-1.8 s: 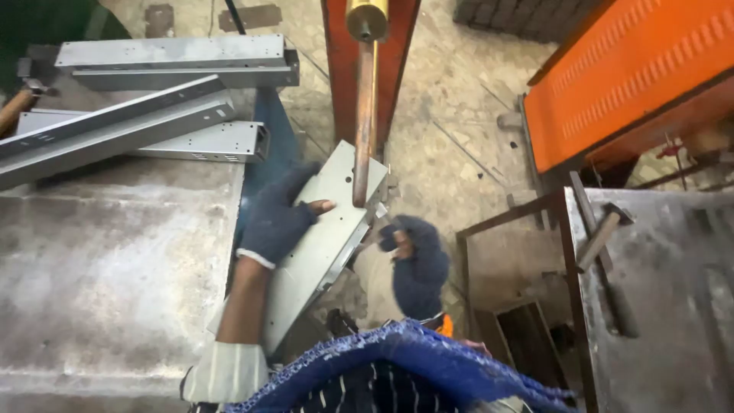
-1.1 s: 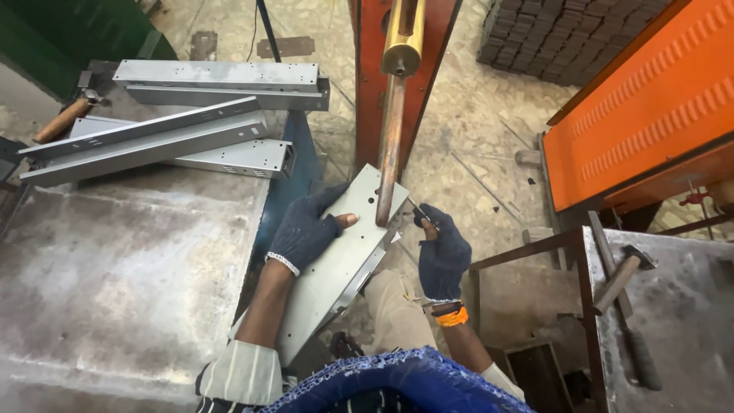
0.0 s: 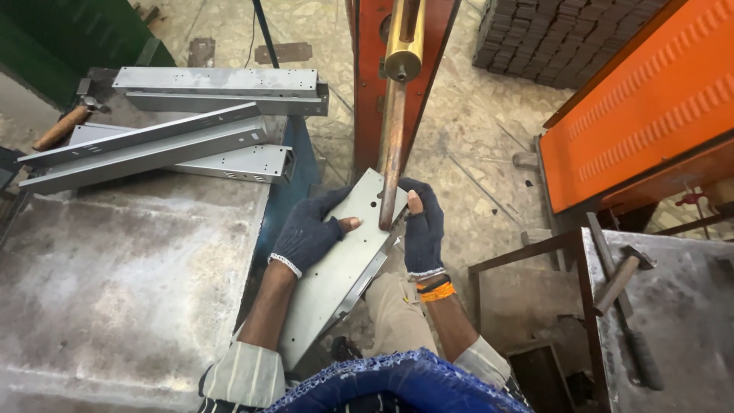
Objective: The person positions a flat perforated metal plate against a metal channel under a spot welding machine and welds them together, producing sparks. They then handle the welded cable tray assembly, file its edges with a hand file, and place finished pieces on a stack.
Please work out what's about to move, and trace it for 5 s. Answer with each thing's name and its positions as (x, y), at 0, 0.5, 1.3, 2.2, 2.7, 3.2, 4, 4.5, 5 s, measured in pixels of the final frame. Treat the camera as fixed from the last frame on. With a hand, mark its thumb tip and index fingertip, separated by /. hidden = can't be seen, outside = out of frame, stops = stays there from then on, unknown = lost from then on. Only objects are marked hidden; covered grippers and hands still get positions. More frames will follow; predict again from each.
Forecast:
right hand: (414, 192)/(400, 186) (410, 190)/(395, 183) (411, 200)/(399, 183) (412, 203)/(402, 187) stops

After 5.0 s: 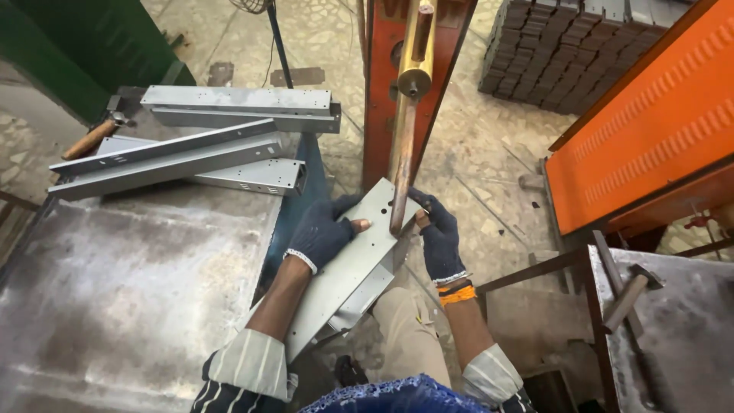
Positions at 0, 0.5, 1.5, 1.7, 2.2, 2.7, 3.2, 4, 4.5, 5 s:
grey sheet-metal frame assembly: (346, 275) (347, 272) (345, 272) (346, 274) (349, 276) (348, 277) (348, 277) (356, 263) (367, 264) (368, 259)
left hand: (367, 224)/(357, 197) (367, 224)/(356, 196) (368, 222)/(359, 195) (369, 225)/(358, 199) (368, 226)/(359, 203) (369, 230)/(361, 205) (372, 227)/(365, 201) (379, 218)/(373, 194) (382, 214)/(377, 191) (385, 215)/(383, 191)
right hand: (417, 209)/(410, 193) (417, 210)/(413, 197) (416, 211)/(411, 197) (418, 213)/(413, 197) (422, 215)/(417, 202) (413, 230)/(417, 204) (389, 243)/(423, 207) (402, 230)/(431, 201) (400, 223)/(432, 194) (399, 225)/(431, 194)

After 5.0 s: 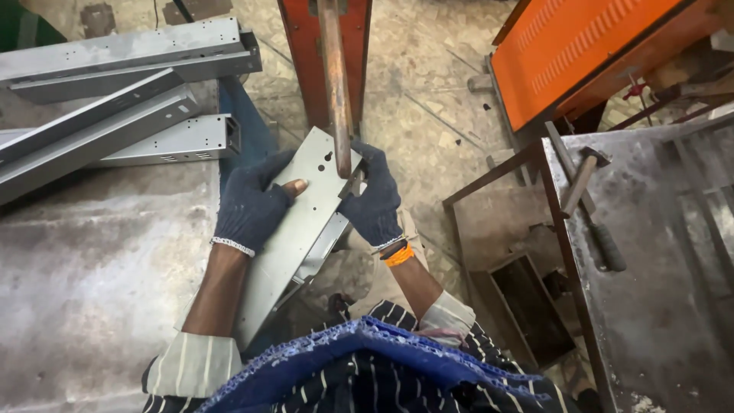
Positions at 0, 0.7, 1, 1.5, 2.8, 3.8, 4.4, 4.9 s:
grey sheet-metal frame assembly: (296, 235) (306, 217) (303, 237) (302, 249) (335, 296) (485, 359) outside (671, 349)
small flat metal strip: hidden hidden hidden hidden hidden (381, 206) (392, 182) (446, 218)
left hand: (302, 184)/(297, 154) (303, 184)/(295, 154) (307, 175)/(302, 149) (308, 171)/(294, 140) (303, 186)/(286, 207) (383, 213)/(371, 218) (391, 186)/(400, 180) (446, 221)/(449, 222)
right hand: (326, 188)/(355, 145) (325, 190)/(359, 147) (334, 182)/(362, 138) (339, 189)/(364, 141) (379, 197)/(372, 179) (461, 260)/(445, 235) (484, 293)/(508, 283) (627, 289)/(655, 282)

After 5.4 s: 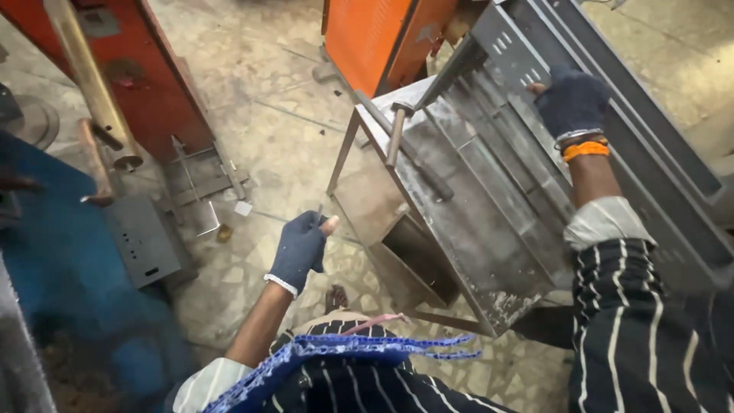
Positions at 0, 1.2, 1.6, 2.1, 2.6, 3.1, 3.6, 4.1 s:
grey sheet-metal frame assembly: (562, 161) (210, 246) (210, 246) (210, 246) hidden hidden hidden hidden
long hand file: (404, 147) (404, 147) (404, 147) (404, 147) (404, 131) (401, 139) (283, 166) (1, 238)
small flat metal strip: (320, 216) (160, 256) (104, 251) (91, 236) (209, 212) (249, 206) (127, 275) outside
left hand: (335, 220)/(330, 232) (171, 252)/(191, 256) (114, 242)/(144, 261) (108, 225)/(130, 233) (220, 206)/(243, 217) (261, 200)/(279, 211) (132, 260)/(155, 260) outside/(1, 237)
right hand: (526, 84)/(553, 84) (240, 216)/(238, 179) (136, 220)/(153, 219) (227, 155)/(227, 150) (415, 168)/(431, 153) (419, 163)/(411, 178) (310, 200)/(305, 210) (197, 207)/(170, 176)

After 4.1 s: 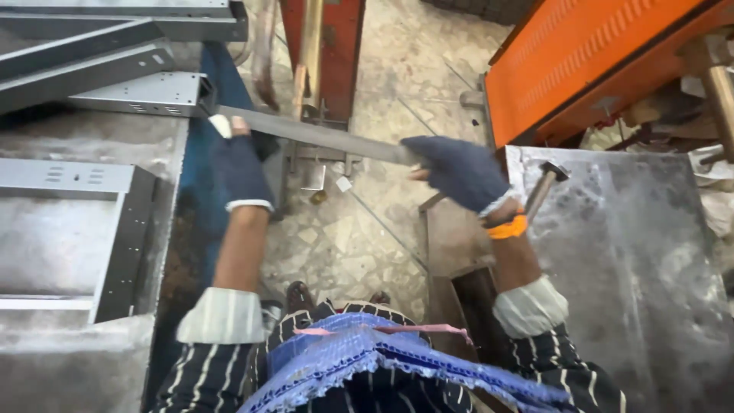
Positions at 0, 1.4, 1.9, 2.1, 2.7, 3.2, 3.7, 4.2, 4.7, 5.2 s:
grey sheet-metal frame assembly: (63, 235) (63, 235) (63, 235) (63, 235) (63, 235) (63, 235) (50, 230) (43, 226) (218, 221) (383, 229)
long hand file: (350, 145) (253, 135) (418, 204) (497, 199) (552, 229) (535, 208) (533, 216) stops
small flat metal strip: (220, 125) (129, 123) (338, 182) (370, 197) (380, 204) (336, 196) hidden hidden hidden hidden
left hand: (237, 117)/(245, 125) (159, 113)/(169, 130) (351, 189)/(359, 194) (386, 205)/(388, 213) (394, 205)/(397, 220) (343, 192)/(356, 203) (177, 205)/(164, 211) (192, 208)/(182, 217) (368, 187)/(366, 196) (356, 199)/(369, 217)
right hand: (409, 179)/(405, 146) (314, 178)/(313, 145) (425, 248)/(434, 242) (478, 234)/(478, 244) (536, 260)/(540, 264) (536, 240)/(542, 241) (381, 210)/(379, 196) (273, 222)/(271, 209) (369, 210)/(361, 203) (399, 209)/(383, 185)

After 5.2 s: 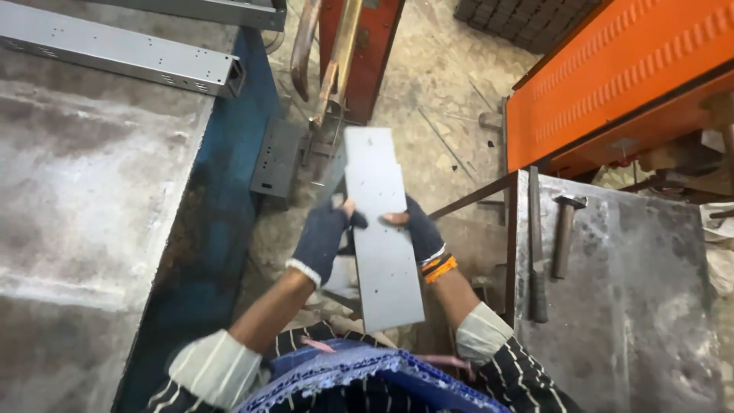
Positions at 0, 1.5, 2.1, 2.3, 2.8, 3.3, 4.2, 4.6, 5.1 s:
grey sheet-metal frame assembly: (373, 235) (262, 151) (179, 139) (128, 122) (169, 123) (218, 133) (191, 139) (185, 150) (193, 150)
left hand: (350, 201)/(361, 221) (303, 148)/(285, 111) (264, 124)/(261, 117) (262, 113)/(265, 104) (265, 118)/(270, 99) (273, 101)/(264, 68) (314, 148)/(278, 99) (307, 133)/(280, 97) (311, 129)/(283, 102)
right hand: (391, 217)/(379, 191) (308, 170)/(338, 113) (306, 173)/(329, 113) (304, 175)/(328, 113) (305, 177)/(328, 113) (306, 180)/(327, 113) (304, 182)/(321, 117) stops

